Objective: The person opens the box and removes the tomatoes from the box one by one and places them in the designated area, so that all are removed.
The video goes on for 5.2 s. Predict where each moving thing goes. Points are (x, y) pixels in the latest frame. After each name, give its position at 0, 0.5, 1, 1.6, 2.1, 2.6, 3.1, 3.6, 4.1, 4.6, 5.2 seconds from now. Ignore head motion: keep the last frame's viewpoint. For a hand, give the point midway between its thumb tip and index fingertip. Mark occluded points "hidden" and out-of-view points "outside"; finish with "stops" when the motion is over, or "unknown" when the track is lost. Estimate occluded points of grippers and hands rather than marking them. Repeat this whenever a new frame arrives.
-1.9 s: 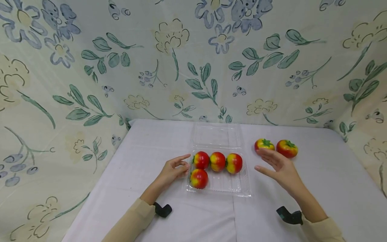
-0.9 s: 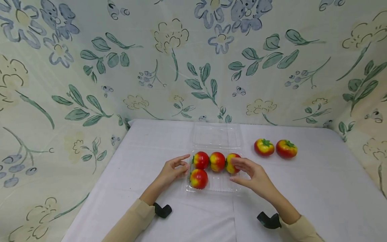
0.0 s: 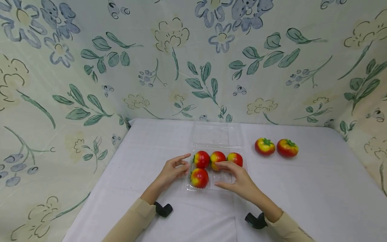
red and yellow tomato: (200, 178) (200, 178) (200, 178) (200, 178) (201, 178) (201, 178) (202, 178) (203, 178) (204, 178) (205, 177) (209, 175)
right hand: (218, 175) (208, 178) (202, 179) (201, 178) (202, 178) (202, 178) (203, 179) (205, 179) (207, 179) (207, 178) (212, 175)

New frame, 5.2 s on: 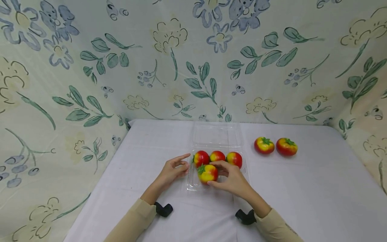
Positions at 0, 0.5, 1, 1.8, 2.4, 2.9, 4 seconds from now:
red and yellow tomato: (208, 174) (211, 172) (216, 171) (224, 169) (233, 166) (243, 163) (267, 157)
right hand: (212, 174) (216, 173) (221, 171) (231, 169) (240, 166) (250, 164) (275, 158)

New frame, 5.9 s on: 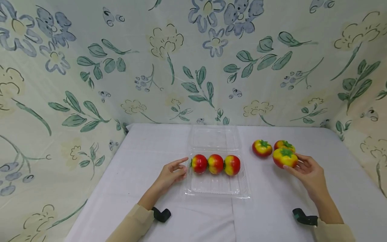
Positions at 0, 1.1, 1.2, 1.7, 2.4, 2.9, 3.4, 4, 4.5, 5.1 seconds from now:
red and yellow tomato: (285, 158) (303, 158) (304, 158) (309, 157) (310, 153) (310, 150) (309, 150) stops
right hand: (293, 160) (310, 159) (312, 159) (316, 158) (318, 154) (318, 152) (317, 150) stops

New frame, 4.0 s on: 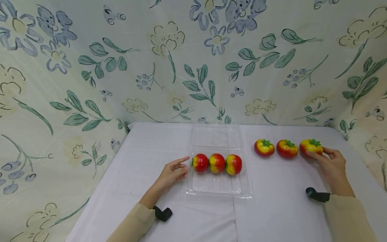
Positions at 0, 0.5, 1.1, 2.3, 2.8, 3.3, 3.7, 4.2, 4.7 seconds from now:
right hand: (319, 148) (318, 148) (319, 149) (321, 151) (322, 150) (323, 151) (330, 150) (331, 146) (321, 142)

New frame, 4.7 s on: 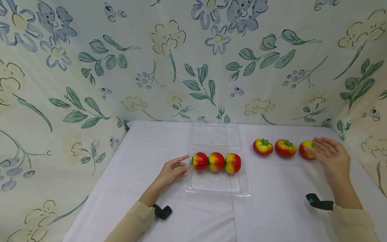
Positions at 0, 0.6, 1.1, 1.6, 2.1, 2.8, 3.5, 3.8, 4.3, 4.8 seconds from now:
right hand: (320, 142) (302, 146) (287, 150) (274, 153) (261, 157) (246, 159) (239, 160) (237, 161) (236, 163) (235, 164)

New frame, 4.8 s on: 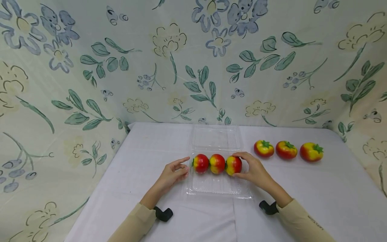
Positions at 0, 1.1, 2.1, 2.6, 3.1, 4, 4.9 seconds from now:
red and yellow tomato: (233, 165) (235, 164) (239, 160) (244, 159) (247, 159) (258, 159) (265, 162)
right hand: (236, 166) (238, 165) (244, 160) (250, 158) (255, 158) (267, 158) (274, 161)

